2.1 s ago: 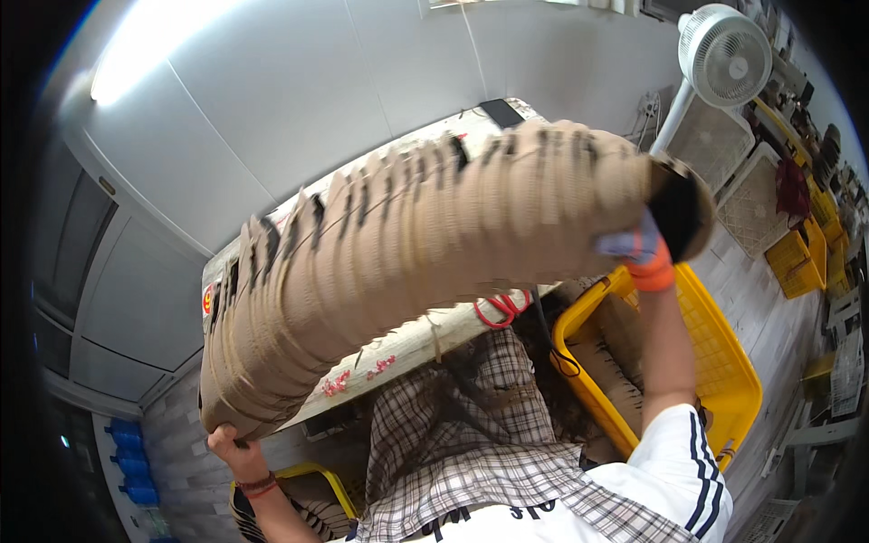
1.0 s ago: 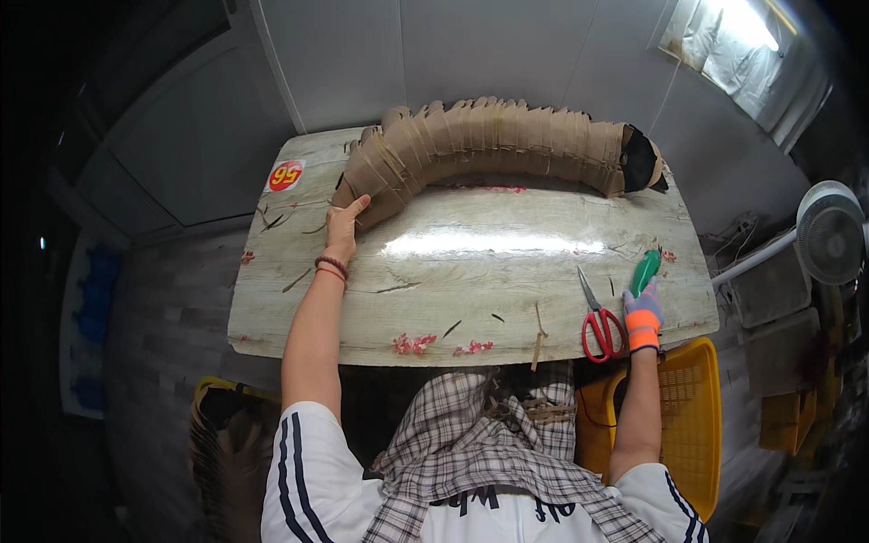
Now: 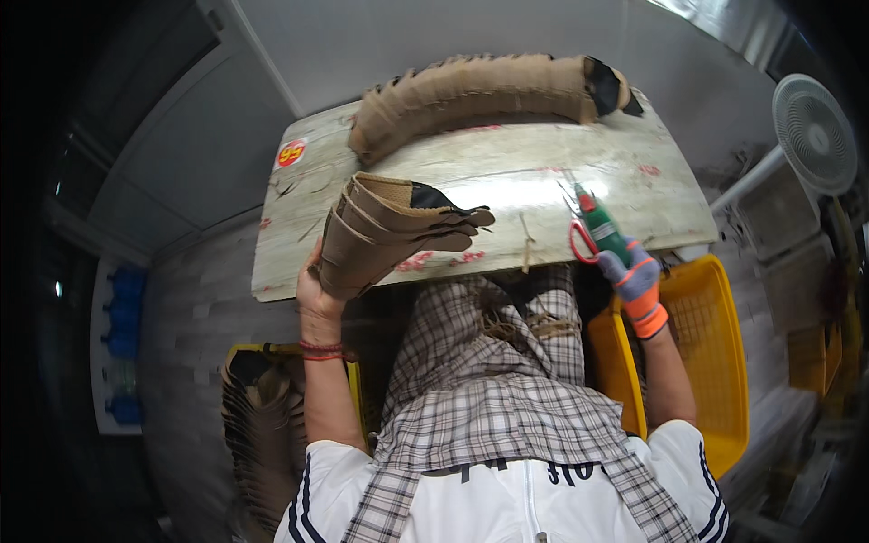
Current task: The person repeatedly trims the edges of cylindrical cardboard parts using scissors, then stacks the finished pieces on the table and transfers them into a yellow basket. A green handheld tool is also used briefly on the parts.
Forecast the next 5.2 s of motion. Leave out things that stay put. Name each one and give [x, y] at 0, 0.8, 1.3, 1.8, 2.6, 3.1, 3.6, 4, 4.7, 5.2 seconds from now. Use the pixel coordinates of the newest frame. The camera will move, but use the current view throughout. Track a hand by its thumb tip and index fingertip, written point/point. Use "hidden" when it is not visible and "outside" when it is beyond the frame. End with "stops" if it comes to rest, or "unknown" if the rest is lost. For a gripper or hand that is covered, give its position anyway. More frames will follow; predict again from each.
green electric cutter: [603, 231] [575, 286] [567, 286] [534, 272] [519, 246] [526, 229] [571, 207] [570, 236] [567, 271] [556, 278]
tan shoe upper: [380, 233] [438, 246] [442, 242] [433, 224] [423, 209] [438, 215] [366, 206] [296, 190] [416, 211] [427, 218]
left hand: [316, 241]/[337, 224] [373, 244]/[388, 224] [383, 236]/[402, 224] [380, 247]/[399, 225] [434, 277]/[431, 271] [437, 291]/[441, 283] [375, 267]/[366, 253] [298, 220]/[297, 213] [344, 211]/[362, 193] [365, 212]/[383, 202]
right hand: [597, 253]/[610, 242] [576, 319]/[599, 289] [570, 318]/[591, 283] [533, 310]/[550, 277] [517, 279]/[533, 265] [524, 255]/[531, 260] [561, 234]/[566, 233] [563, 262]/[571, 260] [562, 301]/[586, 277] [549, 309]/[572, 279]

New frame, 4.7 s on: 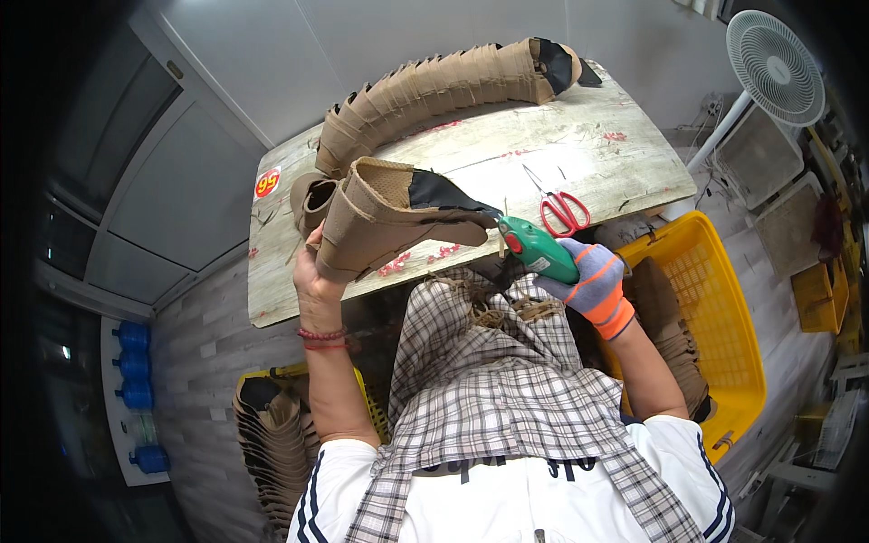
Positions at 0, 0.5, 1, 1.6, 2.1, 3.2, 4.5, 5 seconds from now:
green electric cutter: [536, 250] [526, 259] [508, 260] [505, 234] [522, 211] [514, 245] [517, 217] [553, 218]
tan shoe upper: [384, 217] [395, 222] [402, 214] [412, 198] [433, 189] [253, 239] [432, 200] [410, 229]
left hand: [317, 229]/[331, 210] [337, 227]/[351, 215] [344, 218]/[370, 203] [403, 237]/[399, 211] [444, 262]/[450, 250] [254, 252]/[245, 236] [428, 274]/[446, 256] [365, 234]/[383, 210]
right hand: [535, 280]/[556, 252] [523, 290]/[542, 257] [505, 295]/[520, 260] [501, 266]/[518, 241] [518, 235]/[526, 240] [514, 268]/[524, 260] [521, 242]/[524, 250] [551, 244]/[558, 237]

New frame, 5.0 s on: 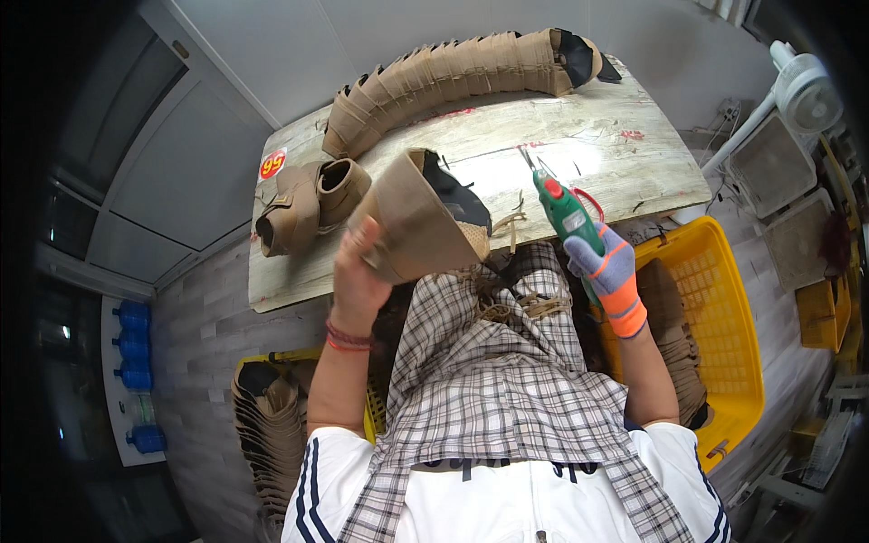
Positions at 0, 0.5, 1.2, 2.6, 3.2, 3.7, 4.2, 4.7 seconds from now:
green electric cutter: [568, 216] [543, 255] [525, 262] [521, 277] [565, 272] [576, 271] [567, 269] [564, 269]
tan shoe upper: [418, 220] [398, 215] [417, 216] [414, 217] [270, 210] [255, 170] [278, 155] [278, 155]
tan shoe upper: [342, 189] [342, 189] [342, 189] [342, 189] [342, 189] [342, 189] [324, 191] [274, 251]
tan shoe upper: [288, 217] [288, 217] [288, 217] [288, 217] [273, 195] [251, 155] [278, 137] [278, 137]
left hand: [370, 224]/[390, 199] [345, 203]/[362, 191] [371, 199]/[388, 190] [365, 199]/[385, 189] [289, 239]/[276, 237] [259, 190]/[262, 187] [342, 188]/[334, 181] [246, 275]/[250, 266]
right hand: [564, 243]/[571, 235] [538, 285]/[558, 252] [523, 296]/[539, 258] [526, 310]/[535, 270] [559, 304]/[569, 278] [568, 301]/[580, 282] [561, 298]/[572, 281] [559, 298]/[570, 281]

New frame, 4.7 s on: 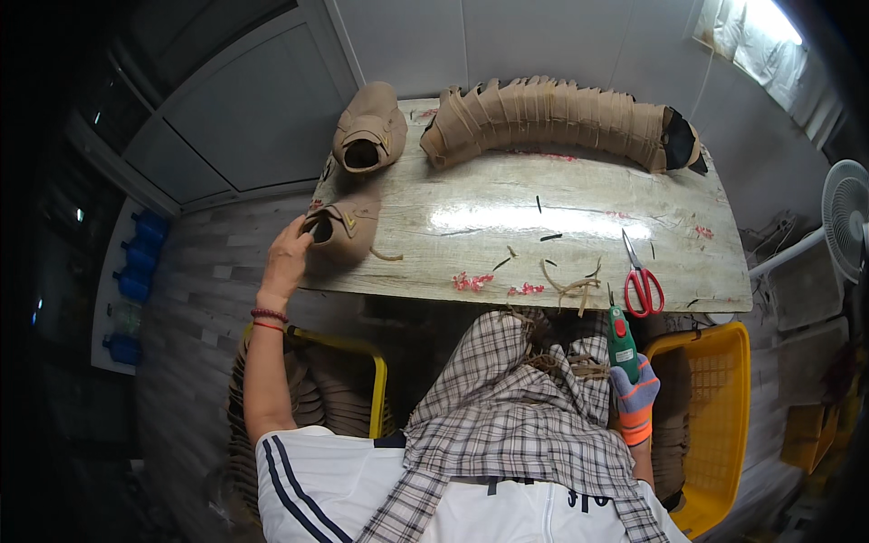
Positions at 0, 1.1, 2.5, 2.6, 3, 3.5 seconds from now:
green electric cutter: [622, 345] [602, 322] [678, 307] [693, 309] [645, 344] [629, 350]
small bunch of tan shoe uppers: hidden [447, 178] [593, 251] [594, 254] [533, 245] [527, 249]
left hand: [304, 245]/[311, 236] [431, 215]/[428, 204] [546, 320]/[556, 305] [537, 325]/[547, 301] [468, 210]/[495, 210] [464, 223]/[489, 221]
right hand: [610, 370]/[623, 356] [588, 348]/[605, 329] [680, 328]/[664, 326] [688, 327]/[672, 327] [631, 367]/[657, 348] [614, 373]/[638, 355]

